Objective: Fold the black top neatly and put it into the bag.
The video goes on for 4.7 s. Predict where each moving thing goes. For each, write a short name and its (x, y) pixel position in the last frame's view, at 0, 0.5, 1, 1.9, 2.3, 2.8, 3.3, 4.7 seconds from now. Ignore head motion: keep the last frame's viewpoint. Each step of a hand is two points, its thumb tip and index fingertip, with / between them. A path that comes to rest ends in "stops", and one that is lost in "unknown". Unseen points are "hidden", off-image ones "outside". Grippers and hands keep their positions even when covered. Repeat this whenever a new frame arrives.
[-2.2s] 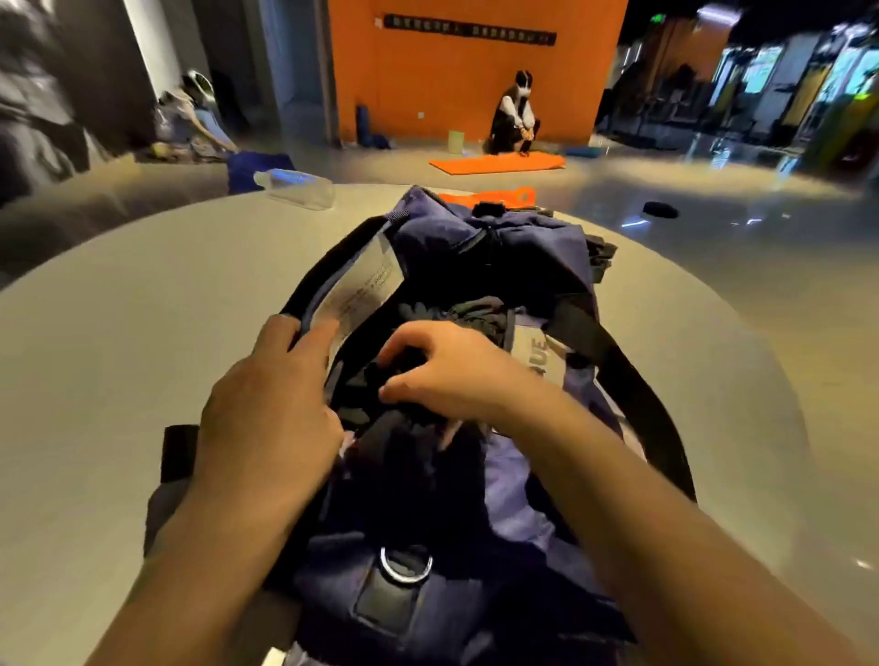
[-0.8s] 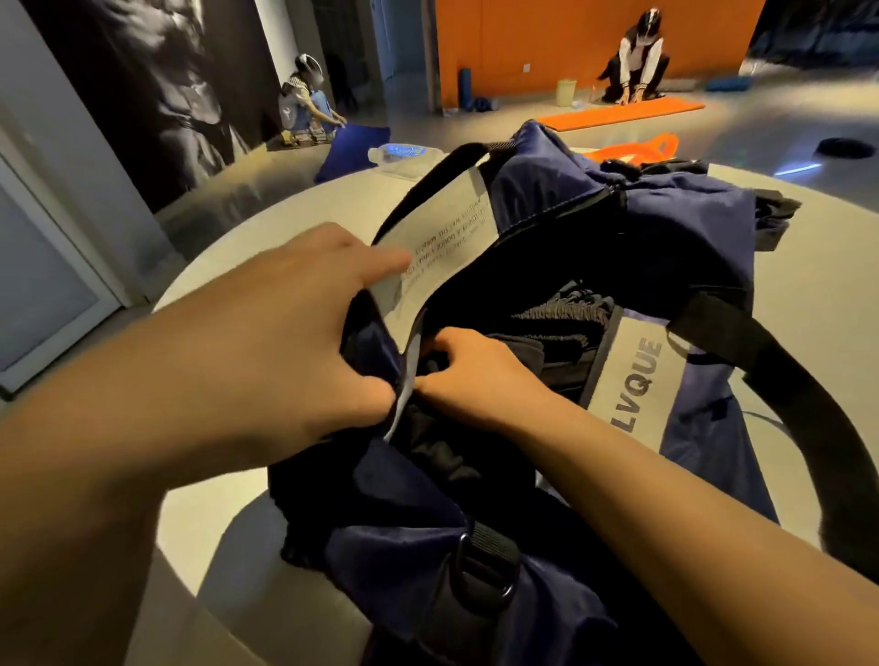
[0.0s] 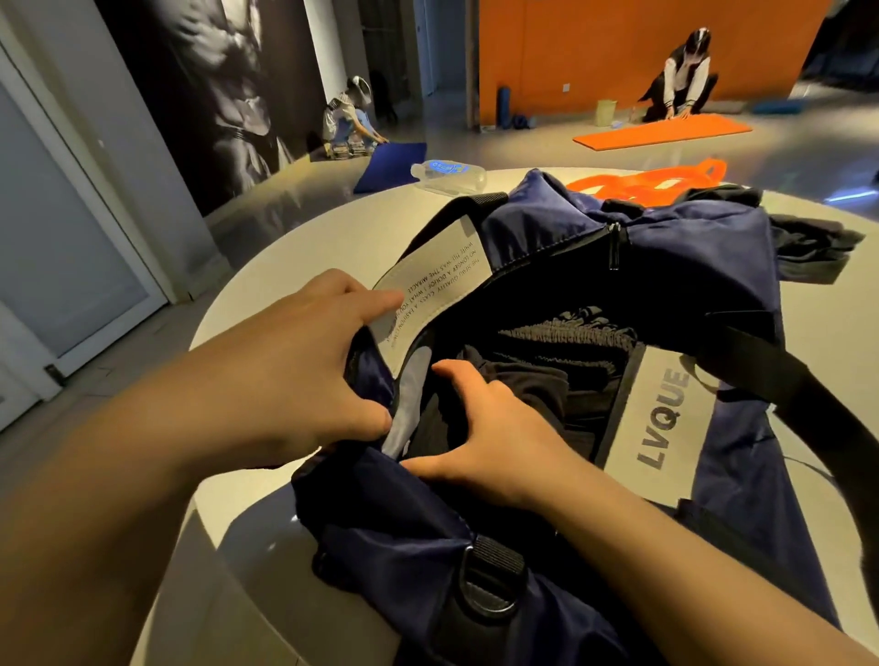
navy blue duffel bag: (556, 426) (562, 434) (568, 438) (546, 432) (559, 437) (632, 453) (730, 462) (700, 438)
black top: (481, 426) (495, 441) (604, 464) (554, 451) (555, 457) (688, 488) (752, 465) (783, 460)
left hand: (397, 412)/(419, 273) (391, 424)/(411, 292) (404, 418)/(421, 288) (378, 403)/(421, 268) (415, 421)/(421, 288) (592, 485)/(570, 378) (766, 443)/(707, 369) outside
right hand: (386, 468)/(422, 352) (492, 420)/(481, 330) (805, 444)/(784, 372) (401, 490)/(385, 423) (457, 499)/(452, 437) (729, 471)/(776, 374) (713, 518)/(767, 335) outside

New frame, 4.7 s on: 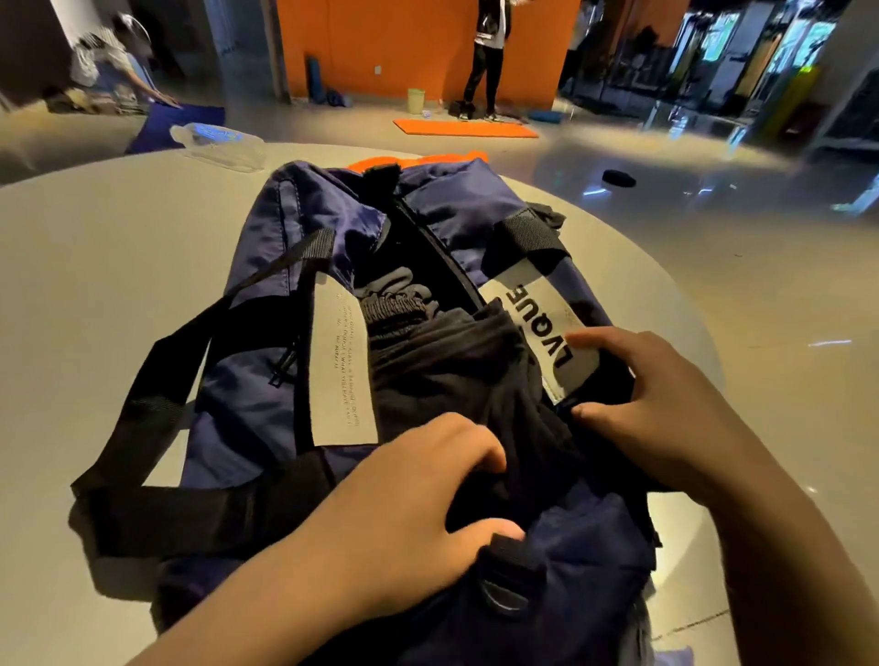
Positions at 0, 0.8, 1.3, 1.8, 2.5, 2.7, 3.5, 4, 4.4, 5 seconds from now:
navy blue duffel bag: (419, 391) (423, 402) (455, 382) (474, 384) (419, 406) (388, 402) (149, 339) (110, 300) (96, 262) (96, 262)
black top: (453, 398) (478, 400) (512, 430) (503, 425) (455, 455) (49, 263) stops
left hand: (539, 522)/(519, 464) (548, 410)/(508, 445) (518, 459)/(518, 380) (548, 465)/(532, 387) (443, 444)/(433, 400) (392, 437)/(394, 403) (9, 413)/(32, 355) outside (285, 310)/(293, 266) (404, 277)/(398, 274)
right hand: (572, 405)/(556, 326) (547, 412)/(541, 328) (674, 342)/(648, 247) (659, 331)/(651, 244) (544, 448)/(550, 382) (500, 447)/(504, 382) (161, 329)/(189, 302) (93, 287)/(128, 266) (269, 310)/(295, 297) (474, 244)/(490, 224)

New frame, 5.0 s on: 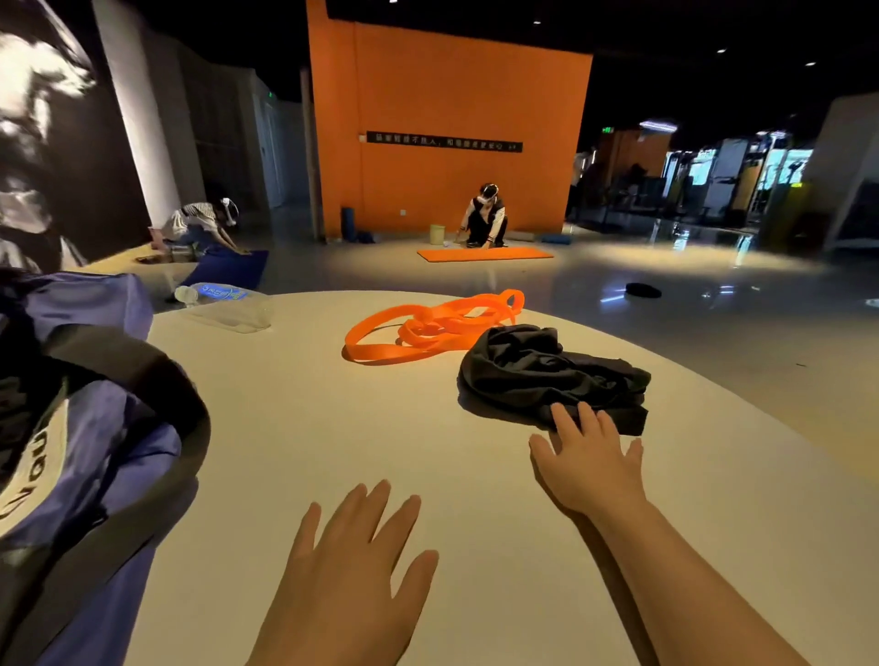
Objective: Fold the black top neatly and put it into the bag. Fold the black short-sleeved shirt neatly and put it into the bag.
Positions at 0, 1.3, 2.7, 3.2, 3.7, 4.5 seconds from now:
black short-sleeved shirt: (549, 380) outside outside outside outside outside

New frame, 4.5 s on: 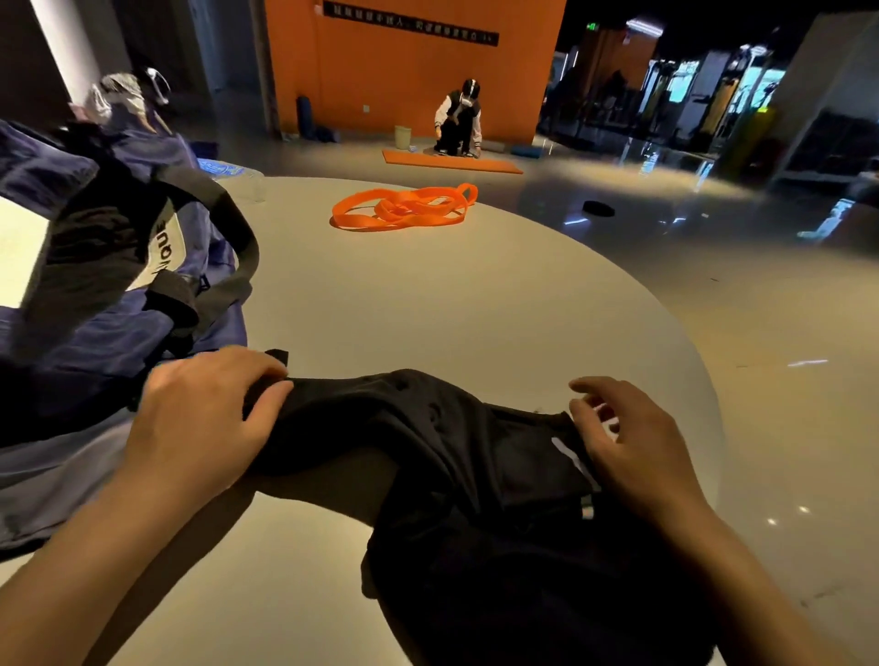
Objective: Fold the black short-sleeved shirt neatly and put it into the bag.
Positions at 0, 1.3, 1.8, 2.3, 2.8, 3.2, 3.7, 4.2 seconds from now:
black short-sleeved shirt: (522, 522) (478, 435) (564, 202) hidden hidden hidden (515, 236) (439, 379)
left hand: (283, 380)/(278, 383) (239, 222)/(230, 212) outside unknown
right hand: (568, 403)/(563, 384) (642, 341)/(632, 344) outside unknown

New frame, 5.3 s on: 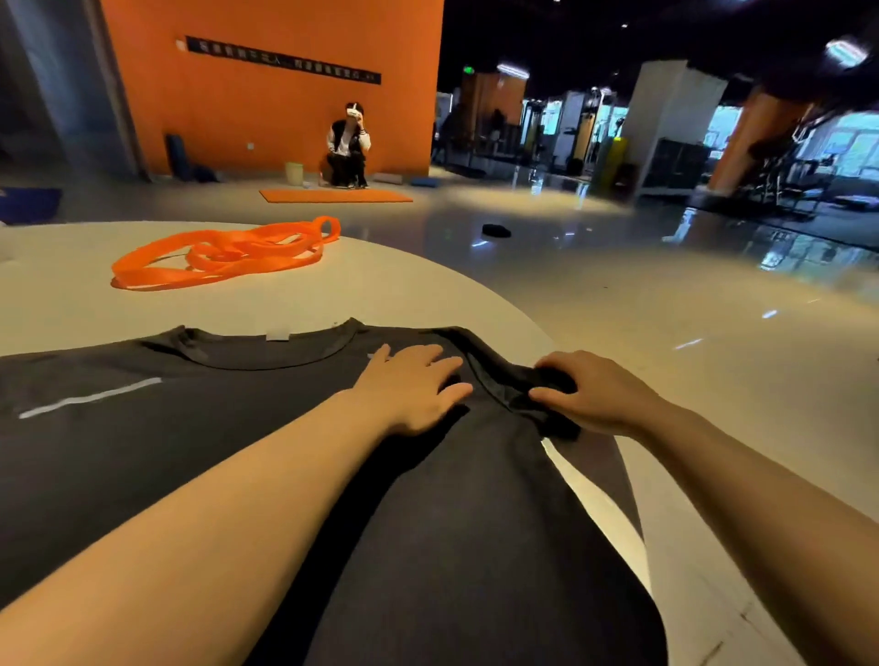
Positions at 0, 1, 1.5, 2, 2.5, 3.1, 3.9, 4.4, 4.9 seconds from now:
black short-sleeved shirt: (316, 508) (307, 540) (276, 547) (152, 605) (136, 579) (113, 593) (144, 572) (176, 569) (158, 590)
left hand: (470, 383)/(462, 352) (358, 328)/(360, 314) (392, 466)/(403, 405) (16, 427)/(62, 404) outside outside outside outside outside
right hand: (525, 387)/(530, 374) (409, 416)/(409, 358) (477, 437)/(476, 448) (122, 462)/(144, 419) outside (119, 384)/(160, 370) (164, 360)/(173, 357) outside/(20, 429) (202, 348)/(228, 335)

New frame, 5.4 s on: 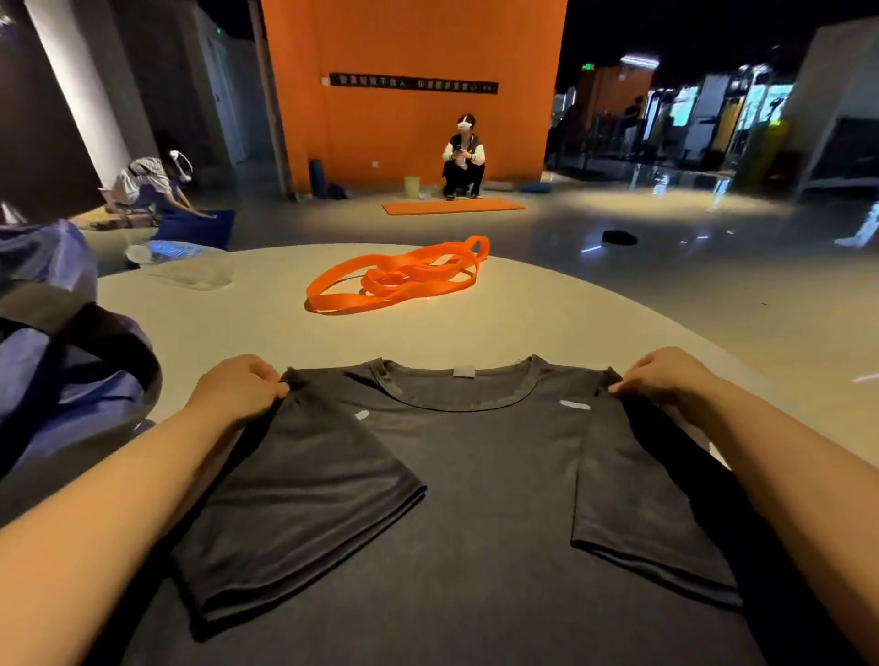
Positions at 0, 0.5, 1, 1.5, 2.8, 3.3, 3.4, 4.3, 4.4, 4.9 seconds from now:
black short-sleeved shirt: (453, 549) (470, 492) outside (447, 604) outside outside outside outside outside outside
left hand: (281, 388)/(278, 394) (269, 259)/(286, 232) (315, 561)/(318, 475) (272, 466)/(279, 437) unknown
right hand: (607, 390)/(626, 399) (652, 266)/(663, 266) (706, 541)/(673, 487) (604, 417)/(594, 411) outside/(841, 602) (864, 613)/(830, 557) outside outside outside outside

